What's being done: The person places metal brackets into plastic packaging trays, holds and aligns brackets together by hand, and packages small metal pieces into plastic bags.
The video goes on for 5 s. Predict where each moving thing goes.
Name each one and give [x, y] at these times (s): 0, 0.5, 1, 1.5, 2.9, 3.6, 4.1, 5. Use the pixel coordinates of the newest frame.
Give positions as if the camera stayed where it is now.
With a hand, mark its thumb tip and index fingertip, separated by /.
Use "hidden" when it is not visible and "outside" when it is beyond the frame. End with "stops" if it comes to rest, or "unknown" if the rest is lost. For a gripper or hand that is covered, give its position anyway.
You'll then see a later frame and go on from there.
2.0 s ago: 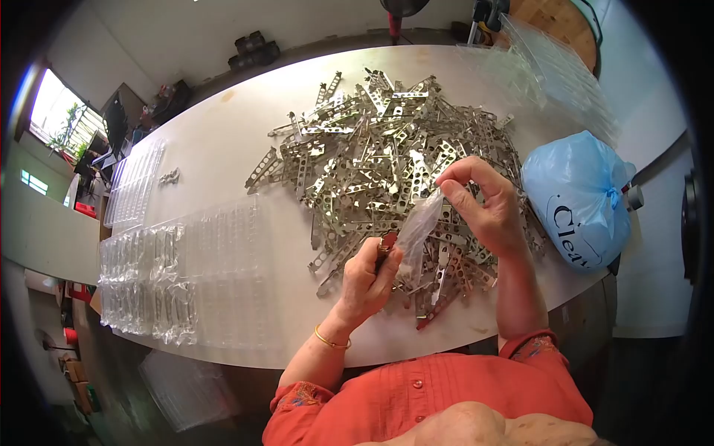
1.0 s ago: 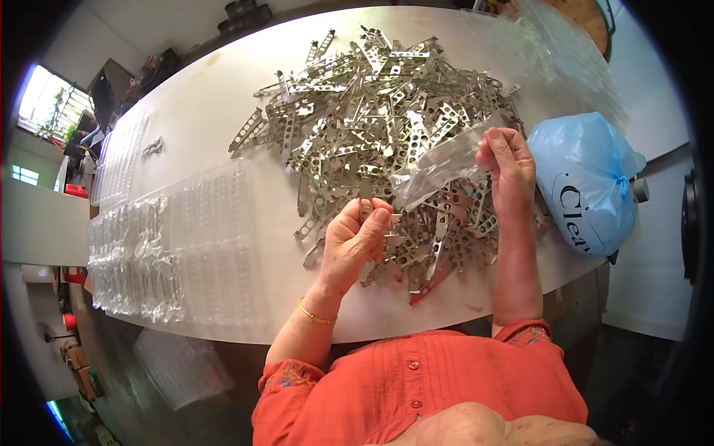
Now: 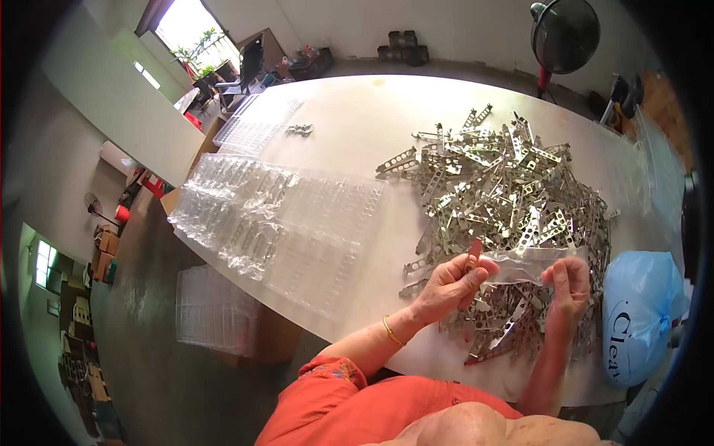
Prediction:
small clear plastic bag: [530, 264] [531, 273] [551, 261] [552, 262] [515, 300] [510, 290] [502, 302] [514, 296]
perforated metal bracket: [472, 262] [474, 264] [473, 260] [495, 288] [489, 292] [492, 297] [498, 294] [528, 277]
left hand: [483, 270]/[490, 271] [485, 271]/[492, 271] [484, 269]/[493, 269] [496, 287]/[506, 287] [493, 298]/[493, 298] [490, 289]/[493, 290] [496, 301]/[500, 291] [486, 274]/[498, 276]
right hand: [562, 263]/[561, 264] [564, 267]/[564, 267] [550, 268]/[544, 272] [567, 265]/[561, 268] [503, 304]/[505, 289] [515, 297]/[516, 277] [502, 306]/[500, 296] [553, 271]/[546, 271]

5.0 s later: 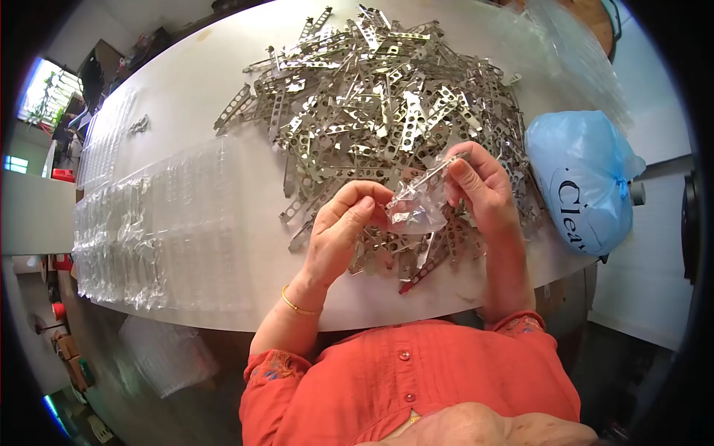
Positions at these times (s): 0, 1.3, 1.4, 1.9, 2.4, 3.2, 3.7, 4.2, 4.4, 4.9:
small clear plastic bag: [416, 209] [415, 203] [410, 204] [407, 187] [408, 186] [409, 194] [416, 197] [407, 210] [392, 190] [129, 204]
perforated metal bracket: [426, 178] [420, 179] [419, 179] [420, 176] [416, 177] [409, 191] [416, 195] [407, 207] [391, 187] [129, 200]
left hand: [367, 196]/[386, 191] [378, 208]/[374, 203] [375, 204]/[371, 200] [358, 191]/[354, 186] [375, 200]/[371, 198] [396, 212]/[387, 179] [399, 217]/[402, 199] [401, 226]/[397, 214] [377, 213]/[371, 204] [131, 204]/[131, 209]
right hand: [459, 161]/[449, 163] [465, 154]/[454, 160] [465, 156]/[454, 161] [456, 164]/[453, 164] [458, 160]/[454, 162] [441, 176]/[441, 178] [430, 188]/[432, 181] [417, 205]/[420, 190] [435, 194]/[431, 159] [444, 182]/[441, 158]

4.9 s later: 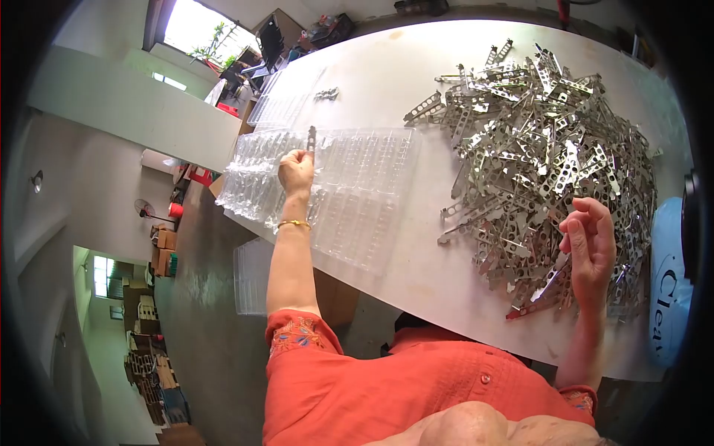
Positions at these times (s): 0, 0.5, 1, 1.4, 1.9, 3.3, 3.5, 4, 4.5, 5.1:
small clear plastic bag: [310, 151] [327, 150] [332, 150] [328, 155] stops
perforated metal bracket: [311, 147] [328, 148] [333, 149] [329, 154] stops
perforated metal bracket: hidden hidden hidden hidden hidden [474, 168] [482, 175] [484, 200] [534, 197] [535, 225]
left hand: [312, 151]/[310, 155] [328, 155]/[325, 157] [328, 153]/[325, 152] [386, 149]/[385, 153] [503, 203]/[503, 199] [467, 181]/[462, 189] [473, 192]/[468, 201] [478, 194]/[483, 200] [520, 197]/[527, 199] [525, 224]/[526, 227]
right hand: [576, 222]/[578, 202] [574, 221]/[576, 202] [566, 286]/[563, 287] [622, 422]/[604, 412] unknown

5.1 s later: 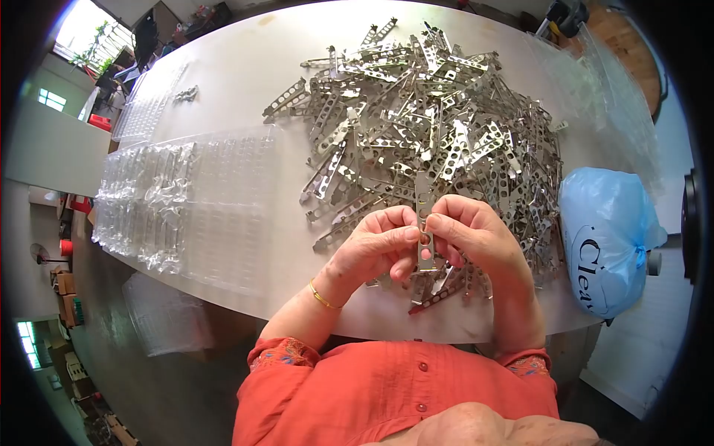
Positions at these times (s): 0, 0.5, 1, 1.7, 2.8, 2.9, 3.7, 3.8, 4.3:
perforated metal bracket: [425, 226] [429, 227] [433, 226] [455, 218] [462, 222] [460, 223] [450, 222] [458, 210] [458, 228]
perforated metal bracket: hidden hidden hidden hidden [379, 190] [380, 192] [415, 232] [423, 227] [429, 218]
left hand: [412, 226]/[414, 229] [415, 231]/[420, 235] [427, 242]/[424, 240] [424, 232]/[422, 232] [372, 180]/[373, 185] [373, 183]/[374, 188] [420, 232]/[406, 234] [422, 236]/[413, 239] [408, 233]/[407, 226]
right hand: [433, 216]/[435, 231] [440, 223]/[440, 235] [439, 227]/[432, 225] [451, 221]/[458, 220] [457, 221]/[465, 227] [456, 221]/[462, 226] [449, 221]/[454, 221] [455, 213]/[462, 214] [463, 202]/[461, 202]

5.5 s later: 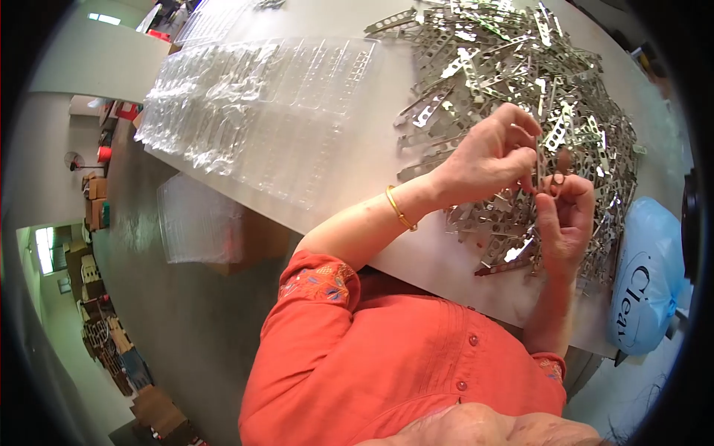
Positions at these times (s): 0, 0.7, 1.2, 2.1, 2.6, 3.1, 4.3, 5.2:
perforated metal bracket: [558, 182] [539, 183] [565, 183] [554, 183] [556, 183] [557, 182] [552, 187] [550, 189]
perforated metal bracket: [540, 162] [531, 152] [532, 165] [536, 171] [537, 172] [531, 160] [539, 180] [539, 181]
left hand: [535, 156]/[538, 133] [528, 150]/[530, 141] [529, 150]/[532, 152] [534, 162]/[538, 167] [534, 161]/[535, 165] [536, 165]/[526, 159] [537, 166]/[537, 171] [537, 169]/[538, 175]
right hand: [544, 196]/[560, 184] [526, 201]/[544, 196] [569, 183]/[568, 179] [557, 187]/[559, 182] [558, 186]/[561, 183] [558, 184]/[561, 181] [556, 187]/[556, 188] [553, 187]/[554, 191]

